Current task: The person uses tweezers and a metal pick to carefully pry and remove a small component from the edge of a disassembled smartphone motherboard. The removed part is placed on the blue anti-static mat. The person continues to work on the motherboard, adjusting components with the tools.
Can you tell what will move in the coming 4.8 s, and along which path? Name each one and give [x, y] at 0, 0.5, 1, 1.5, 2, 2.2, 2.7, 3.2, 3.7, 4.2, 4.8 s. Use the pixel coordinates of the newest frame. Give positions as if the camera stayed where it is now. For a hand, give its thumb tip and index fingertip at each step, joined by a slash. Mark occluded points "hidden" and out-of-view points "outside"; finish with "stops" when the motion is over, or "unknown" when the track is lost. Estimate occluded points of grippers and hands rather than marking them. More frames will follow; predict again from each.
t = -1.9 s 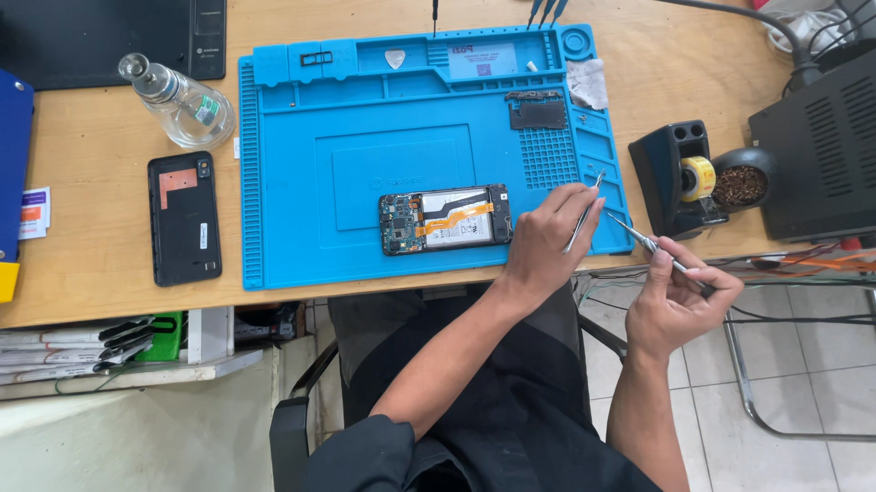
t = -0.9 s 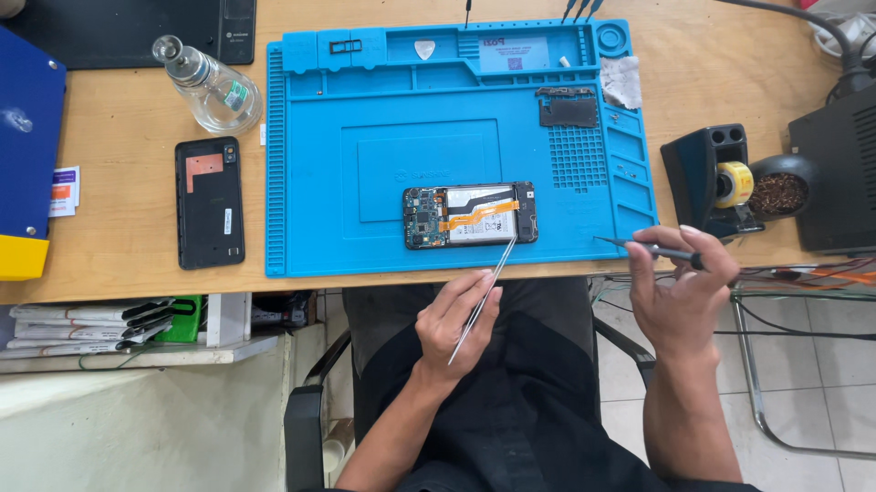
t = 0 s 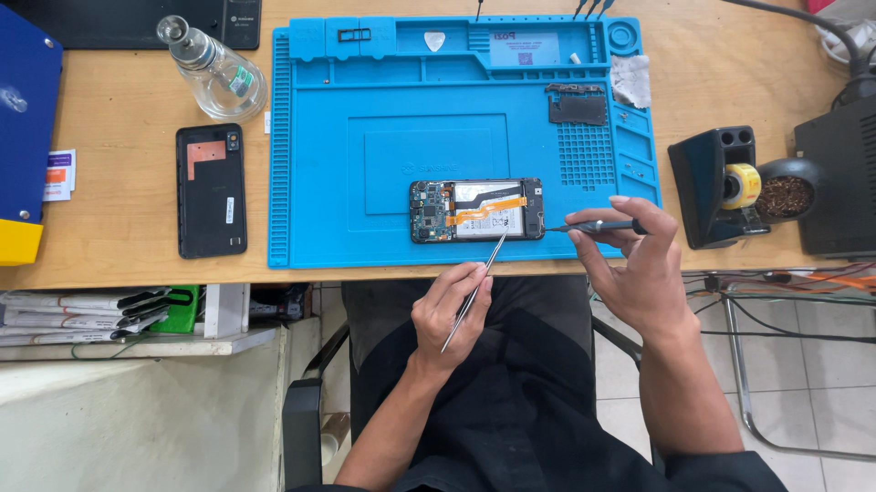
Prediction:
precision screwdriver: [600, 225] [579, 221] [577, 218] [565, 217] [565, 221] [573, 215] [568, 218] [576, 218] [575, 218] [567, 216] [562, 215]
right hand: [575, 233]/[617, 198] [561, 222]/[582, 205] [564, 216]/[576, 204] [549, 226]/[549, 214] [544, 227]/[564, 206] [562, 221]/[565, 206] [555, 227]/[556, 209] [563, 220]/[569, 209] [562, 218]/[584, 210] [539, 222]/[569, 206] [554, 216]/[555, 209]

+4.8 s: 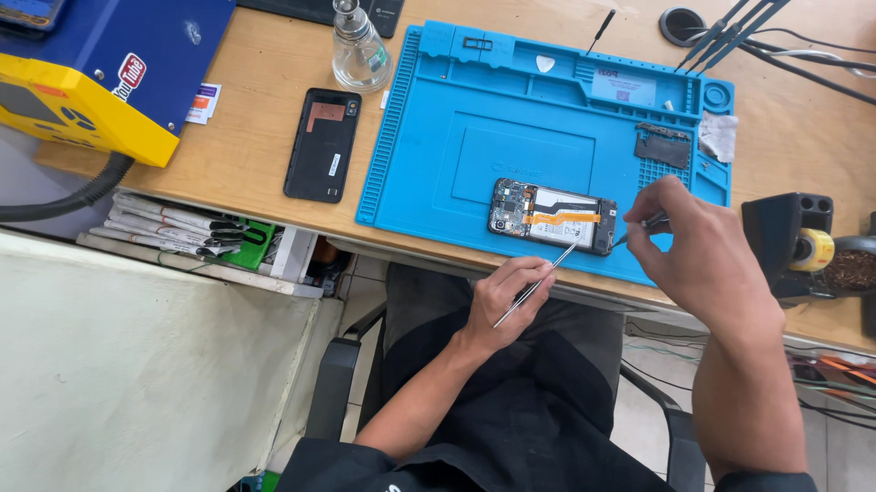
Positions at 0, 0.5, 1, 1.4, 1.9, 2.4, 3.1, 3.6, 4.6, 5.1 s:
metal tweezers: [535, 284] [536, 284] [535, 285] [550, 287] [565, 290] [572, 288] [569, 290] [566, 291] [624, 276] [688, 252]
precision screwdriver: [645, 227] [646, 231] [648, 230] [649, 228] [657, 233] [661, 232] [669, 236] [673, 250] [786, 257] [773, 274]
left hand: [552, 278]/[551, 272] [552, 279]/[551, 271] [552, 279]/[551, 271] [565, 283]/[564, 275] [579, 285]/[579, 275] [588, 284]/[588, 272] [585, 284]/[585, 276] [578, 289]/[579, 279] [643, 274]/[643, 260] [712, 251]/[718, 236]
right hand: [636, 226]/[639, 220] [646, 242]/[644, 225] [624, 233]/[661, 218] [630, 229]/[658, 218] [652, 246]/[652, 230] [644, 242]/[664, 227] [654, 244]/[681, 235] [658, 253]/[689, 250] [789, 253]/[839, 274] [766, 267]/[802, 289]

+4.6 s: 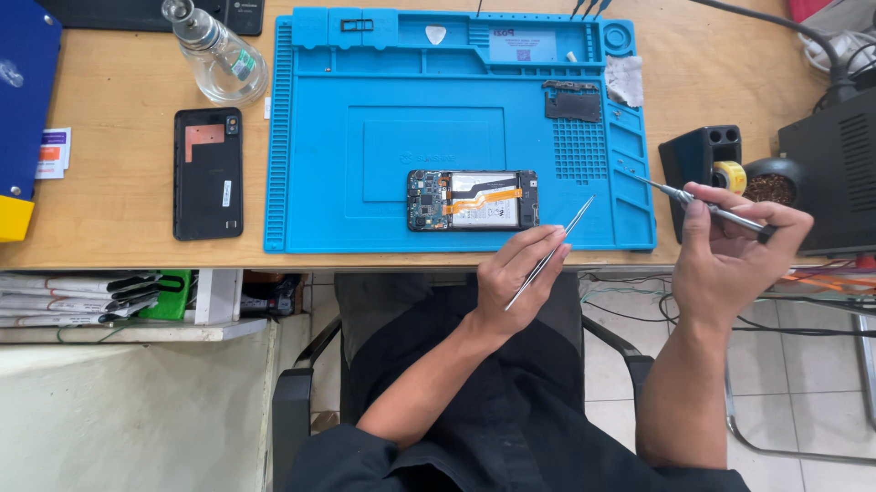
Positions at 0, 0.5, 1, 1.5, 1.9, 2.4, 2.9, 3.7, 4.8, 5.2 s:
metal tweezers: [549, 254] [608, 215] [614, 205] [555, 236] [475, 278] [460, 275] stops
precision screwdriver: [698, 204] [692, 221] [684, 224] [694, 229] [610, 240] [589, 238] [567, 224] [555, 206] stops
left hand: [567, 249]/[563, 235] [630, 210]/[633, 192] [633, 201]/[634, 185] [575, 233]/[570, 216] [493, 269]/[486, 258] [477, 263]/[475, 254] [476, 264]/[472, 257] [477, 265]/[472, 258] [481, 263]/[476, 252] [483, 265]/[478, 253]
right hand: [700, 198]/[747, 214] [684, 214]/[719, 231] [678, 218]/[717, 235] [682, 223]/[724, 236] [600, 242]/[637, 242] [570, 239]/[600, 237] [545, 236]/[572, 211] [532, 224]/[566, 198] [539, 216]/[566, 201] [543, 214]/[555, 204]

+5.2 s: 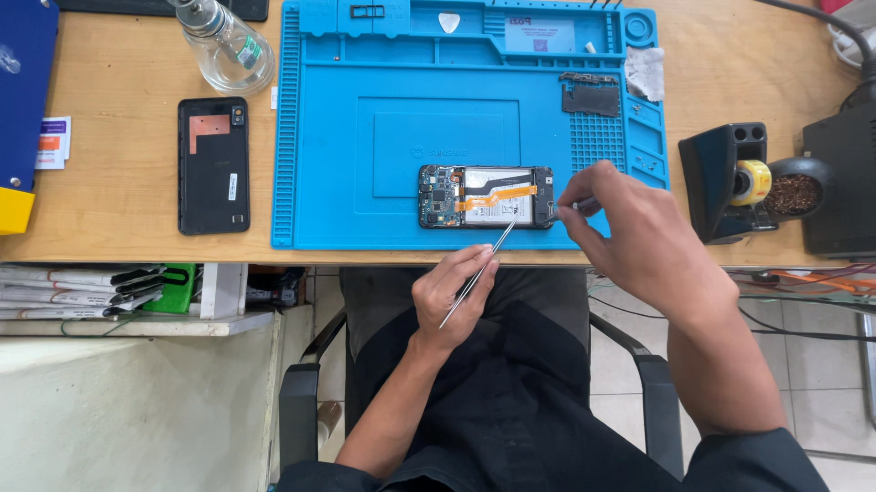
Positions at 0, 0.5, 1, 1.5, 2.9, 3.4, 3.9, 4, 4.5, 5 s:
metal tweezers: [476, 275] [489, 284] [492, 281] [493, 281] [497, 283] [499, 281] [498, 280] [499, 280] [559, 255] [631, 213]
precision screwdriver: [580, 206] [579, 209] [575, 214] [578, 209] [577, 212] [580, 212] [595, 218] [602, 220] [692, 209] [740, 186]
left hand: [496, 264]/[492, 252] [507, 275]/[504, 269] [509, 273]/[505, 264] [509, 273]/[506, 265] [513, 274]/[510, 266] [513, 273]/[507, 266] [514, 276]/[507, 266] [516, 277]/[509, 265] [578, 252]/[576, 238] [650, 212]/[655, 191]
right hand: [561, 214]/[574, 203] [558, 221]/[586, 200] [579, 229]/[567, 217] [565, 218]/[577, 206] [556, 225]/[573, 203] [567, 222]/[586, 209] [582, 229]/[612, 217] [586, 227]/[618, 219] [672, 207]/[724, 213] [725, 184]/[770, 195]

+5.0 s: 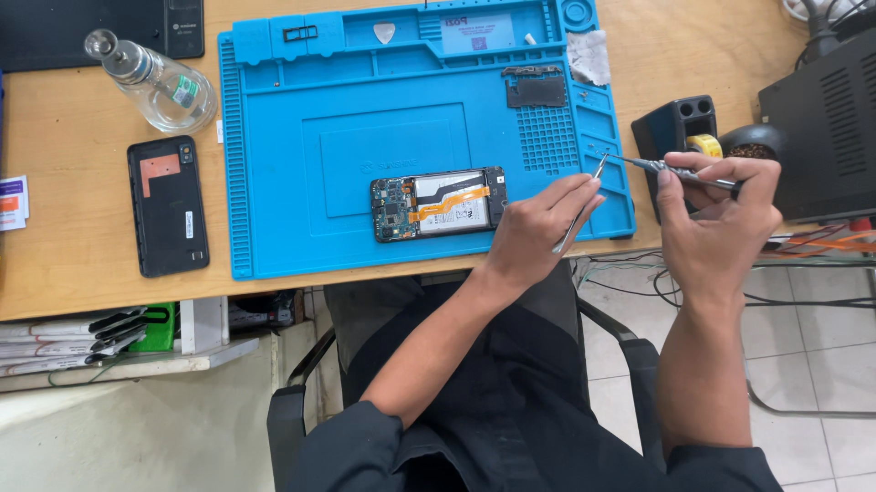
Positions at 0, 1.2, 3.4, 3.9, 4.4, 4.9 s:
metal tweezers: [580, 206] [586, 203] [349, 234] [397, 226] [596, 34] [577, 276]
precision screwdriver: [673, 171] [666, 174] outside outside stops
left hand: [598, 204]/[600, 181] [603, 201]/[606, 181] [370, 226]/[356, 212] [436, 201]/[414, 176] [440, 229]/[430, 148] [447, 241]/[443, 182]
right hand: [667, 168]/[709, 175] [658, 173]/[694, 183] outside [438, 187]/[418, 173] [535, 69]/[547, 62] [530, 258]/[529, 238]

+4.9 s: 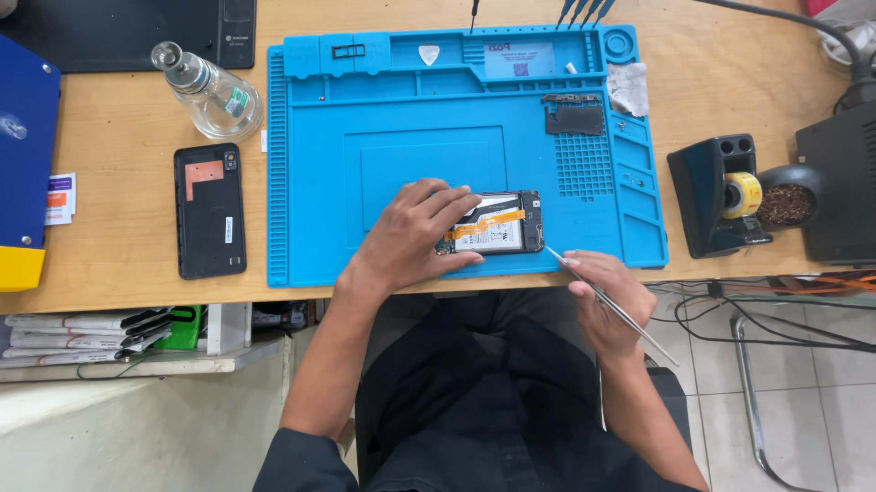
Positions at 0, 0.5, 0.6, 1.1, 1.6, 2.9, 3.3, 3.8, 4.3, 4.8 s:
metal tweezers: [612, 306] [568, 317] [570, 317] [571, 316] [573, 315] [567, 316] stops
right hand: [565, 285]/[563, 264] [528, 286]/[540, 276] [530, 285]/[541, 277] [532, 281]/[541, 275] [538, 275]/[544, 273] stops

